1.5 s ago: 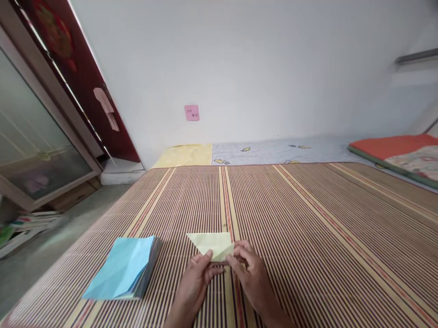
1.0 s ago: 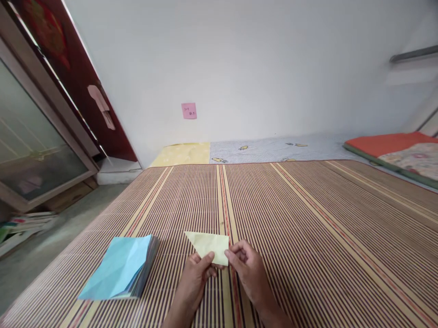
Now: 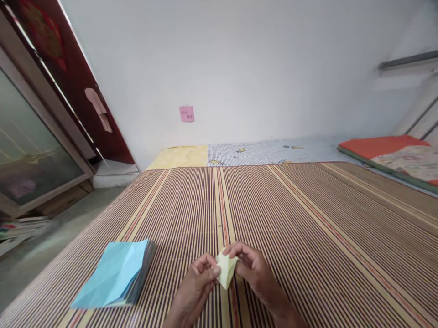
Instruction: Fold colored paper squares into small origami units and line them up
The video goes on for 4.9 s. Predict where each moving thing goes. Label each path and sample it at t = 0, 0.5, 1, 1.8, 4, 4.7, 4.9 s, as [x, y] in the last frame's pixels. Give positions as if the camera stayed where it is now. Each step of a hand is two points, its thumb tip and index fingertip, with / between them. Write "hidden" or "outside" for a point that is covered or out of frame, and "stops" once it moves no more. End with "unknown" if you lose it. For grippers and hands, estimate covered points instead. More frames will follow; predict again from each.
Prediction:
pale yellow folded paper: [226, 268] [222, 259] [223, 265] [215, 257] outside outside outside
left hand: [221, 266]/[215, 272] [222, 261]/[217, 251] [228, 266]/[229, 262] [221, 256]/[224, 260] outside outside outside
right hand: [231, 262]/[229, 258] [227, 254]/[221, 255] [225, 257]/[226, 267] [245, 237]/[240, 241] unknown

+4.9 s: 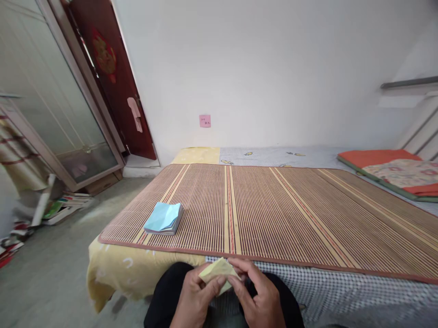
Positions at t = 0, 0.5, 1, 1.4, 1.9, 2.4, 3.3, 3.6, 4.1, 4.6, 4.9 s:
pale yellow folded paper: [220, 272] [220, 270] [219, 268] [221, 272] [222, 272] [225, 272] [229, 276] [225, 272] [224, 265] stops
left hand: [226, 275]/[228, 276] [226, 272]/[232, 266] [226, 278]/[231, 270] [228, 280]/[233, 276] [229, 279]/[234, 275] [231, 284]/[235, 288] [235, 280]/[226, 277] [232, 270]/[232, 280] [225, 263]/[231, 265] [226, 263]/[229, 264] [228, 270]/[230, 268]
right hand: [233, 275]/[228, 264] [239, 277]/[231, 264] [241, 279]/[235, 266] [241, 280]/[236, 272] [247, 283]/[238, 270] [242, 284]/[234, 269] [232, 267]/[227, 268] [228, 265]/[223, 262] [236, 271]/[227, 275] [238, 271]/[228, 270] [230, 273]/[223, 266]

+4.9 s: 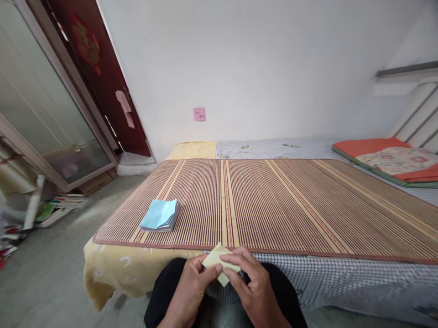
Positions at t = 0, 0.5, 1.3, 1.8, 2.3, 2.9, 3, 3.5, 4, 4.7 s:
pale yellow folded paper: [221, 261] [225, 262] [224, 265] [224, 265] [222, 258] [226, 261] [227, 257] [228, 255] [224, 251] [230, 267]
left hand: [226, 264]/[228, 262] [222, 265]/[220, 261] [222, 256]/[220, 265] [220, 251]/[217, 259] [218, 248]/[221, 260] [225, 254]/[226, 260] [230, 257]/[227, 249] [225, 256]/[222, 257] [222, 254]/[222, 254] [228, 256]/[226, 255]
right hand: [228, 267]/[220, 260] [226, 267]/[219, 263] [235, 250]/[236, 263] [230, 256]/[232, 270] [232, 253]/[231, 265] [228, 260]/[226, 262] [227, 259]/[226, 260] [237, 255]/[235, 257] [232, 256]/[231, 256] [235, 258]/[232, 262]

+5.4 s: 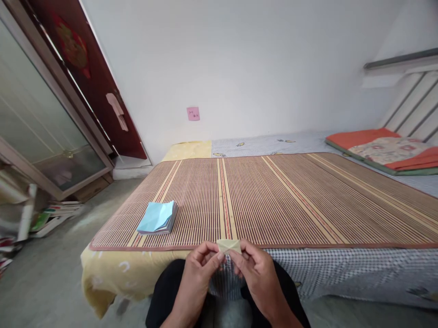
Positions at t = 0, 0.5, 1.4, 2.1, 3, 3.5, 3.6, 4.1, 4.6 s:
pale yellow folded paper: [229, 247] [225, 248] [233, 271] [229, 254] [225, 256] [226, 250] [229, 248] [226, 248] [234, 255]
left hand: [225, 252]/[222, 253] [221, 255]/[223, 256] [228, 258]/[225, 266] [226, 250]/[220, 251] [221, 252]/[218, 255] [224, 253]/[219, 250] [224, 254]/[220, 256] [228, 253]/[223, 255] [234, 259]/[229, 259]
right hand: [230, 250]/[230, 259] [235, 256]/[230, 255] [236, 253]/[233, 246] [232, 252]/[225, 254] [229, 254]/[225, 257] [236, 253]/[230, 248] [237, 252]/[231, 247] [232, 260]/[226, 256] [241, 256]/[231, 248]

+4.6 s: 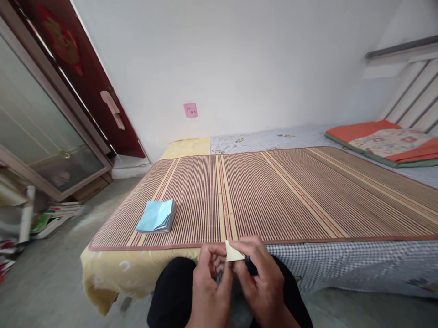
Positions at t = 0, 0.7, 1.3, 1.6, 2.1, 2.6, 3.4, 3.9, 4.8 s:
pale yellow folded paper: [233, 253] [223, 251] [225, 248] [230, 260] [228, 253] [230, 260] [228, 256] [229, 256] [236, 255]
left hand: [232, 257]/[228, 257] [223, 250]/[218, 243] [222, 248]/[223, 234] [228, 246]/[234, 246] [225, 243]/[230, 240] [230, 250]/[236, 245] [227, 252]/[229, 241] [226, 254]/[233, 246] [233, 261]/[229, 246]
right hand: [240, 253]/[229, 246] [235, 263]/[222, 252] [233, 245]/[229, 256] [233, 247]/[236, 262] [235, 248]/[232, 251] [238, 255]/[227, 254] [236, 252]/[230, 253] [237, 253]/[230, 257] [241, 249]/[238, 256]

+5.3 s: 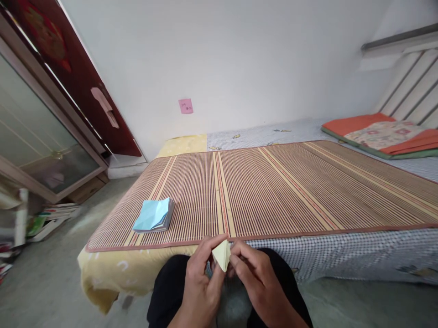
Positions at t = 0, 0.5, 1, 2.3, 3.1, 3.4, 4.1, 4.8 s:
pale yellow folded paper: [222, 254] [221, 264] [223, 274] [223, 276] [231, 262] [235, 262] [230, 255] [224, 252]
left hand: [223, 255]/[228, 237] [225, 260]/[229, 246] [221, 269]/[237, 258] [224, 269]/[232, 271] [239, 264]/[239, 279] [238, 259]/[244, 280] [229, 265]/[229, 256] [221, 256]/[222, 256]
right hand: [231, 254]/[234, 273] [228, 262]/[235, 275] [232, 256]/[235, 270] [233, 273]/[234, 271] [237, 250]/[238, 258] [237, 249]/[239, 261] [234, 252]/[228, 242] [230, 252]/[228, 258]

